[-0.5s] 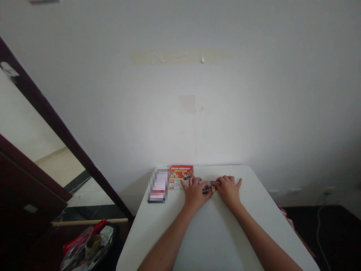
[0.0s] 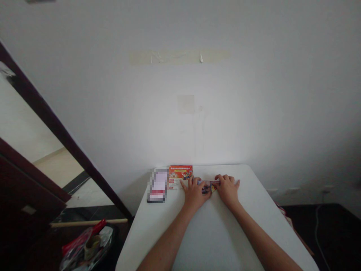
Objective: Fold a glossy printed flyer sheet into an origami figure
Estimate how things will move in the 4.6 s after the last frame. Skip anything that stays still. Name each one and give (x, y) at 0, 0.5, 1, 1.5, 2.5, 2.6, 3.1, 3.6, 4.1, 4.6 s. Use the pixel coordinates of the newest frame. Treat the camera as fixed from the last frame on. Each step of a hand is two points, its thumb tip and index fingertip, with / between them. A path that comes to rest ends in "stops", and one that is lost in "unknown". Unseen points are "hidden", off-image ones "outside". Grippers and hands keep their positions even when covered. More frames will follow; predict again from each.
right hand: (216, 182)/(216, 179) (214, 182)/(216, 182) (214, 182)/(216, 181) (220, 183)/(219, 182) (222, 181)/(221, 182) (223, 180)/(222, 181) (225, 179)/(224, 177) (221, 181)/(221, 181) stops

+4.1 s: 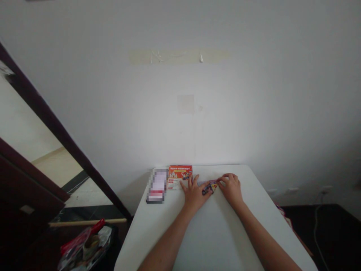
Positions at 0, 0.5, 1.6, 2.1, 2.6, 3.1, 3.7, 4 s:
right hand: (219, 182)/(218, 181) (219, 183)/(218, 182) (216, 189)/(218, 181) stops

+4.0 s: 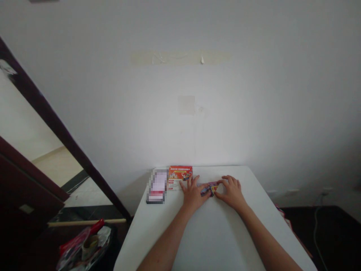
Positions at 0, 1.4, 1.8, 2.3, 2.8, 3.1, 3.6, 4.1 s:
right hand: (216, 192)/(218, 183) (222, 179)/(222, 180) (223, 180)/(222, 178) (219, 183)/(218, 181) (218, 185)/(218, 180) (215, 188)/(215, 181) (215, 188)/(214, 181) (215, 192)/(215, 182)

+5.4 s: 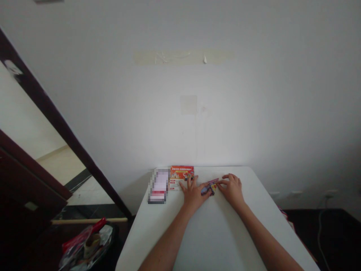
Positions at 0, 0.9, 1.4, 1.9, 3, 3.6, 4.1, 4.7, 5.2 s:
right hand: (219, 184)/(217, 184) (220, 181)/(220, 180) (220, 182)/(221, 182) (217, 189)/(220, 181) (217, 192)/(218, 182) (219, 190)/(218, 183) (219, 190)/(219, 182) (220, 186)/(221, 186) (218, 190)/(215, 189)

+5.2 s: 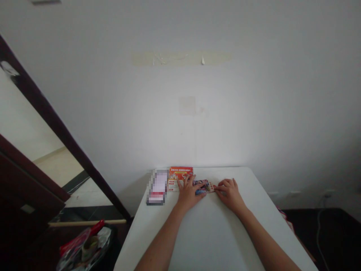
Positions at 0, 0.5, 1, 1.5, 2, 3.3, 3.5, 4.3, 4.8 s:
right hand: (217, 191)/(214, 190) (215, 191)/(213, 181) (214, 193)/(210, 185) (218, 190)/(211, 187) (211, 203)/(209, 191) (217, 188)/(217, 188) (215, 186)/(216, 186) stops

